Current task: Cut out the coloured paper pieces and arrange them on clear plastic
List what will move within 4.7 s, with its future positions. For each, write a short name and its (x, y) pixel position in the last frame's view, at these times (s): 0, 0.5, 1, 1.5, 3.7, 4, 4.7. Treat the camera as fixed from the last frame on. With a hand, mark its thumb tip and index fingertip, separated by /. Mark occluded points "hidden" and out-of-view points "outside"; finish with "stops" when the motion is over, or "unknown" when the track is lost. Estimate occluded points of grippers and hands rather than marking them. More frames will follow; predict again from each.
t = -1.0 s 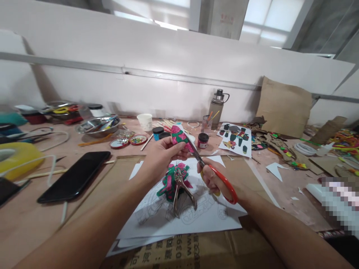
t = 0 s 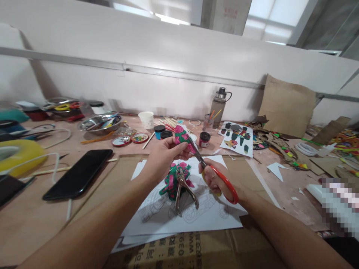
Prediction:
pink and green paper piece: (183, 137) (183, 137) (184, 139) (184, 139) (184, 148) stops
left hand: (191, 144)/(186, 146) (191, 144)/(186, 146) (192, 145)/(187, 147) (193, 146)/(189, 148) (197, 151)/(195, 153) (198, 153)/(197, 154) (199, 154)/(197, 154)
right hand: (202, 167)/(206, 177) (203, 169)/(204, 177) (202, 166)/(203, 175) (205, 164)/(203, 175) (210, 166)/(201, 172) (208, 165)/(203, 172) (207, 165)/(201, 169)

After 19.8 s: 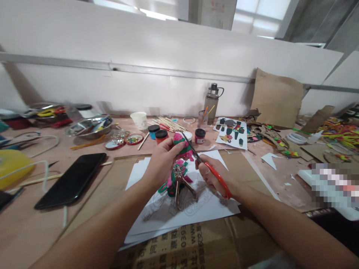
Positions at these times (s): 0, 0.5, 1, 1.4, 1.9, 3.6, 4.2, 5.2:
pink and green paper piece: (183, 146) (183, 146) (184, 148) (185, 149) (185, 148) (187, 151) stops

